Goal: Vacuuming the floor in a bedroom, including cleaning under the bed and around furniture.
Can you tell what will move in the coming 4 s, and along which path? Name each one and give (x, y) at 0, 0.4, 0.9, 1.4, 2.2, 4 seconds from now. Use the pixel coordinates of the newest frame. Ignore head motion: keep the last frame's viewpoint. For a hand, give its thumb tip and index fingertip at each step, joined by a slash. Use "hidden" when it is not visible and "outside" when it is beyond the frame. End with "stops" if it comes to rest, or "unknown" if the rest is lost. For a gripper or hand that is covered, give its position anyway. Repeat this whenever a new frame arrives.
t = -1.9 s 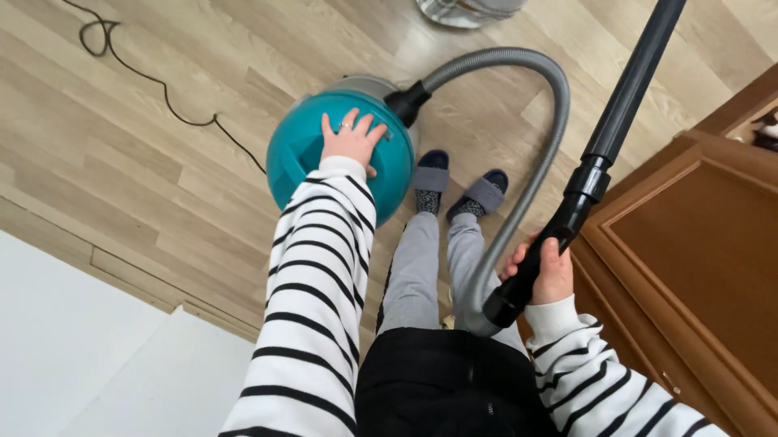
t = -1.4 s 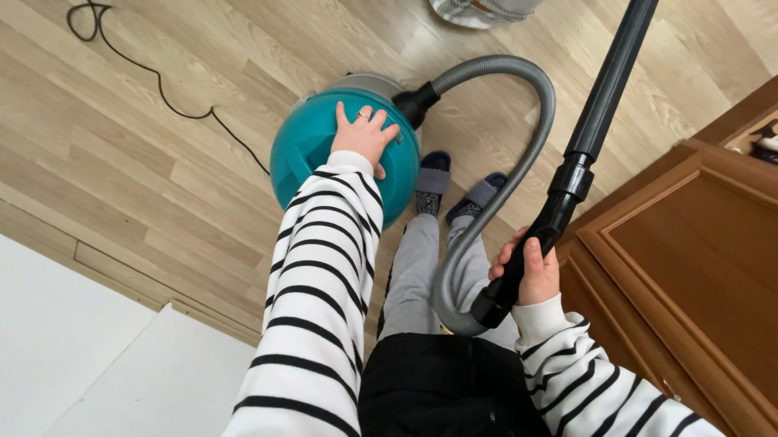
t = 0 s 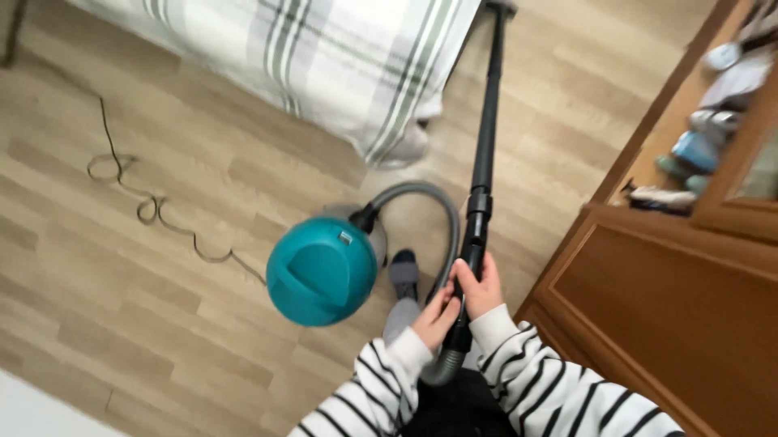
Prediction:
black vacuum wand with nozzle: (484, 176) (545, 94) outside outside outside outside
grey ribbed vacuum hose: (447, 206) (469, 174) (493, 117) (585, 99) outside outside
left hand: (460, 299)/(463, 292) (507, 239)/(500, 239) (555, 103)/(546, 117) outside/(600, 17) outside outside
right hand: (457, 262)/(463, 260) (509, 172)/(522, 166) (555, 57)/(567, 58) outside outside outside

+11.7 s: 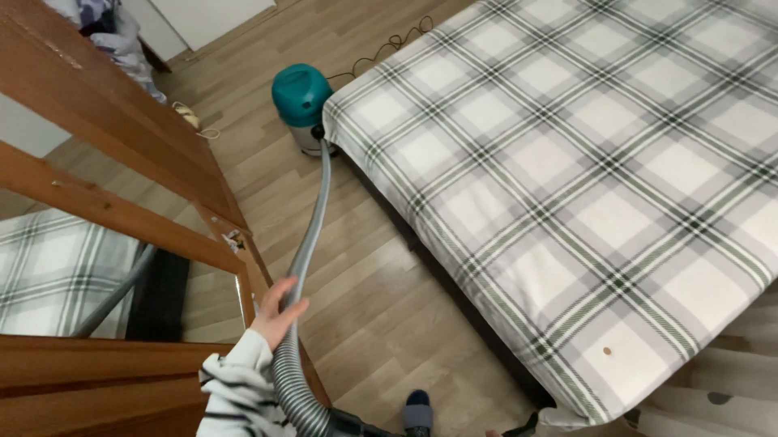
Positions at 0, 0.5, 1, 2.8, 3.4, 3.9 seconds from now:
teal and grey vacuum canister: (303, 107) (249, 105) (209, 144) (469, 279) stops
black vacuum wand with nozzle: hidden hidden (498, 402) outside outside outside
grey ribbed vacuum hose: (304, 255) (209, 284) (214, 309) (373, 357) (495, 414) (484, 392)
left hand: (306, 299)/(295, 279) (196, 310)/(217, 299) (211, 358)/(231, 338) outside outside outside

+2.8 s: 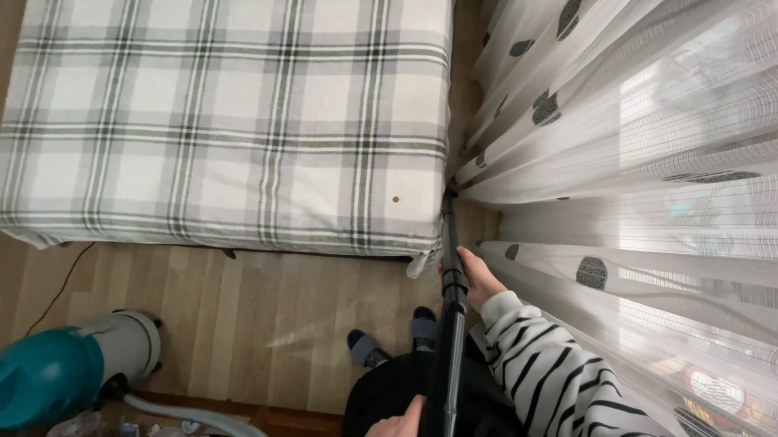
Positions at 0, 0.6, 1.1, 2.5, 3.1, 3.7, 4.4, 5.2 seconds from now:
black vacuum wand with nozzle: (453, 285) (506, 258) (478, 188) (479, 17) outside (506, 69) (489, 178) (480, 84)
grey ribbed vacuum hose: (201, 416) (279, 377) (302, 345) (460, 130) (468, 127) (473, 215) (387, 238) (454, 231)
left hand: outside/(425, 396) (552, 383)/(502, 360) (508, 293)/(473, 263) (447, 124)/(459, 134) (444, 154)/(453, 163) (433, 193)/(441, 200) (436, 251)/(442, 260) (425, 246)/(434, 252)
right hand: (458, 247)/(440, 259) (506, 242)/(498, 244) (474, 247)/(492, 229) (472, 62)/(483, 66) (492, 24)/(504, 29) (496, 127)/(508, 136) (478, 244)/(492, 245) (479, 134)/(492, 138)

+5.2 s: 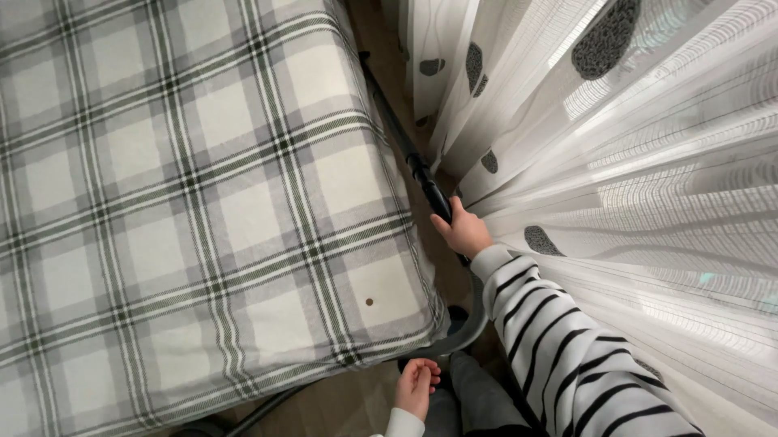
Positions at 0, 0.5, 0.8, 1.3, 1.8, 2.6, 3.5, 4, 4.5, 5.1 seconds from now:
black vacuum wand with nozzle: (411, 155) (464, 283) (473, 354) outside outside outside outside outside outside outside
grey ribbed vacuum hose: (450, 344) (384, 401) (391, 428) outside outside outside outside outside outside outside
left hand: (424, 363)/(436, 367) (435, 383)/(443, 386) (452, 423)/(460, 429) outside outside outside outside outside outside outside
right hand: (433, 216)/(450, 207) (503, 375)/(518, 357) outside outside outside outside outside outside outside outside

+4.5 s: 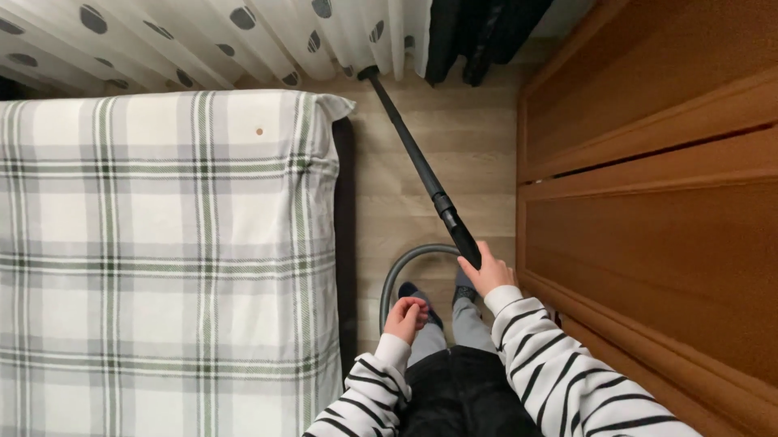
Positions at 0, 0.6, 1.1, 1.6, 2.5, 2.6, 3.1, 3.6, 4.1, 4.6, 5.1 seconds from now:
black vacuum wand with nozzle: (435, 191) (472, 205) (471, 216) (508, 231) (504, 243) (500, 264) (516, 268) (503, 235) (451, 258) (404, 293) (382, 344)
grey ribbed vacuum hose: (411, 255) (430, 277) (431, 282) (451, 311) (481, 354) (475, 365) (473, 367) (462, 351) (450, 383) (429, 436) outside
left hand: (415, 306)/(423, 304) (459, 306)/(467, 306) (465, 316)/(472, 315) (485, 332)/(492, 328) (456, 366)/(463, 361) (451, 373)/(458, 369) (447, 390)/(454, 386) (441, 373)/(448, 367) (435, 375)/(441, 370) (419, 407)/(425, 401) outside
right hand: (459, 259)/(472, 248) (489, 283)/(503, 274) (479, 294)/(496, 287) (506, 311)/(518, 316) (495, 315)/(507, 319) (487, 342)/(497, 349) (498, 334)/(508, 342) (471, 317)/(487, 306) (448, 349)/(456, 339) (422, 383)/(428, 371) (404, 417)/(418, 396)

